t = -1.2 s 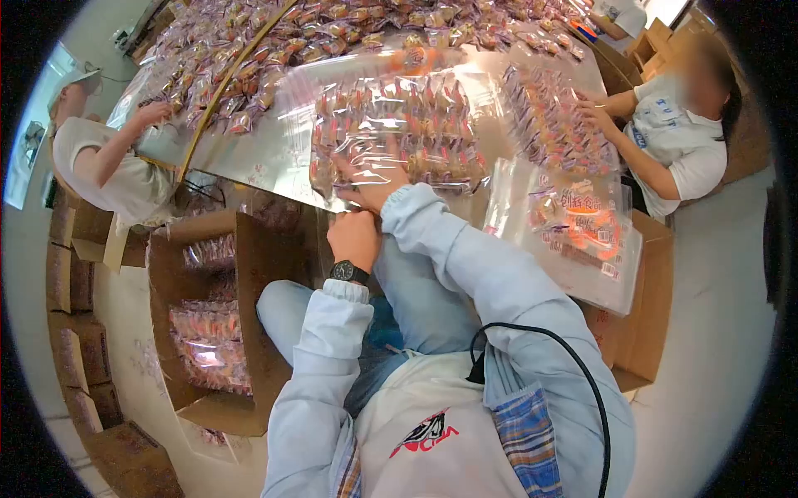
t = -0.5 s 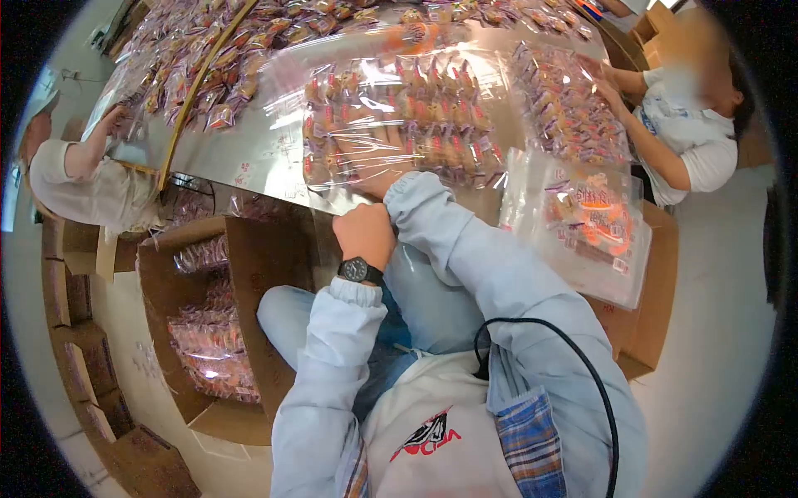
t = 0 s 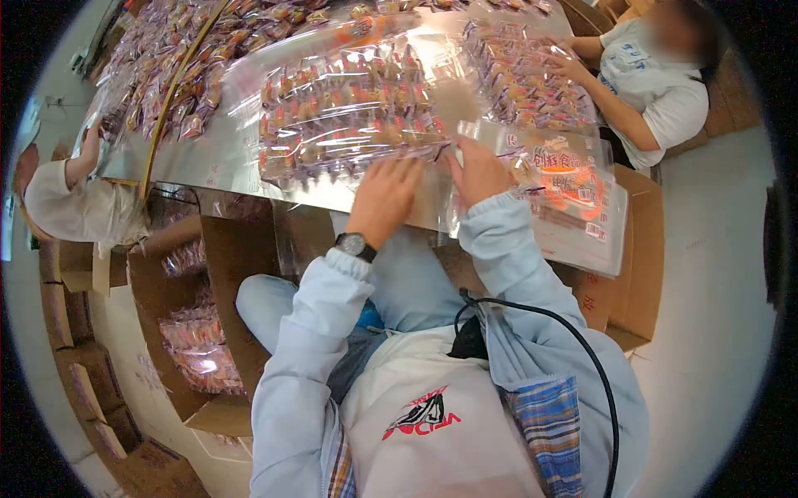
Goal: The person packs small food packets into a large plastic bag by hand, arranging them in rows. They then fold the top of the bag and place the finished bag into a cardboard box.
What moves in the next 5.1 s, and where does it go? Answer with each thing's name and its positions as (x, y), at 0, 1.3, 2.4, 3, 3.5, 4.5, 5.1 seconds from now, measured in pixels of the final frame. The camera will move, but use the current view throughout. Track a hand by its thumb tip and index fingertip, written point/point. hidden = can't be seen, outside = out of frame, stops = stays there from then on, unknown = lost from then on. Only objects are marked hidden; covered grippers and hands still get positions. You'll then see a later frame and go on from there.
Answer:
large clear plastic bag filled with rows of snack packets: (352, 118) (353, 126) (354, 151) (345, 142) (346, 141) (356, 153) (360, 152)
left hand: (405, 189)/(415, 162) (305, 275)/(311, 254) (260, 194)/(261, 186) (251, 226)/(248, 219) (253, 166)/(254, 175) (246, 150)/(251, 160) (266, 166)/(268, 181)
right hand: (449, 152)/(455, 142) (462, 241)/(454, 234) (468, 151)/(466, 143) (484, 165)/(485, 158) (437, 123)/(441, 124) (446, 98)/(450, 109) (447, 108)/(456, 112)

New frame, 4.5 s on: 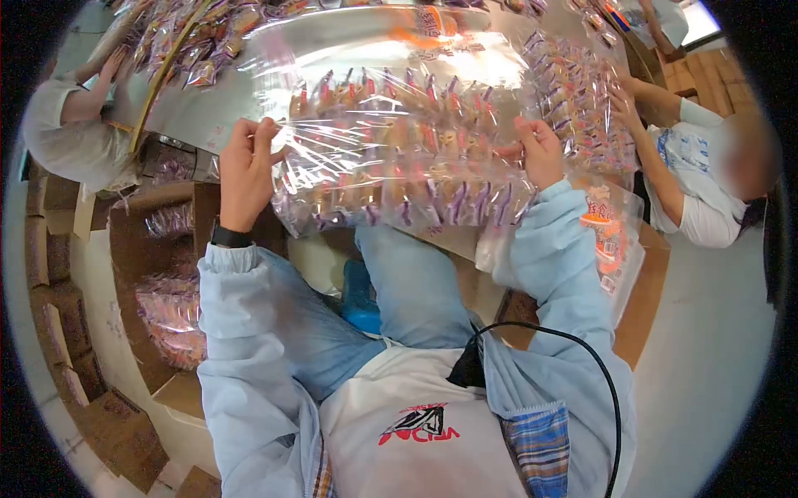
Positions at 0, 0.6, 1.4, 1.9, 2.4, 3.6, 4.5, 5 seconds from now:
large clear plastic bag filled with rows of snack packets: (399, 152) (401, 148) (402, 147) (397, 145) (399, 143) (397, 143) (396, 144) (394, 216)
left hand: (267, 123)/(270, 135) (287, 144)/(286, 162) (289, 144)/(278, 149) (297, 155)/(287, 154) (396, 139)/(293, 132) (323, 137)/(270, 129) (328, 181)/(296, 166) (299, 337)/(260, 291)
right hand: (517, 120)/(515, 132) (510, 129)/(516, 133) (499, 139)/(518, 143) (476, 141)/(496, 145) (417, 138)/(504, 113) (462, 123)/(508, 93) (477, 147)/(506, 136) (521, 205)/(538, 151)

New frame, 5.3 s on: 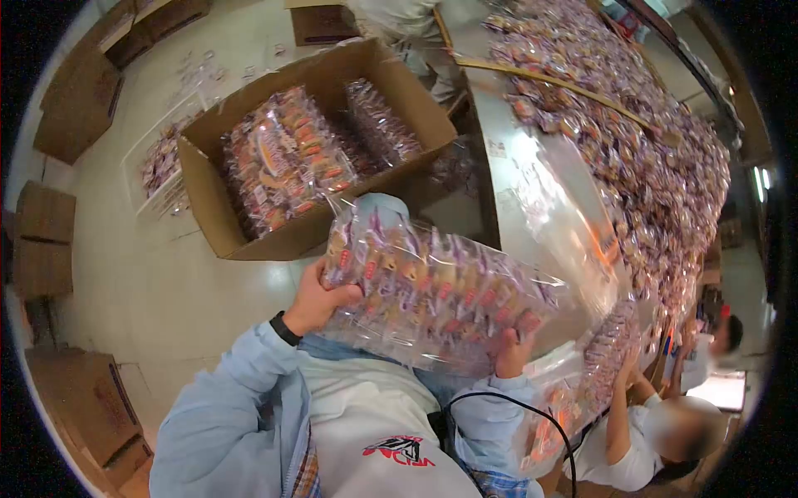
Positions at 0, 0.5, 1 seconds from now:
large clear plastic bag filled with rows of snack packets: (434, 293) (377, 282) (409, 221)
left hand: (357, 291)/(353, 257) (281, 250)/(299, 256) (307, 257)/(332, 242)
right hand: (505, 331)/(524, 305) (463, 302)/(464, 281) (572, 298)/(536, 240)

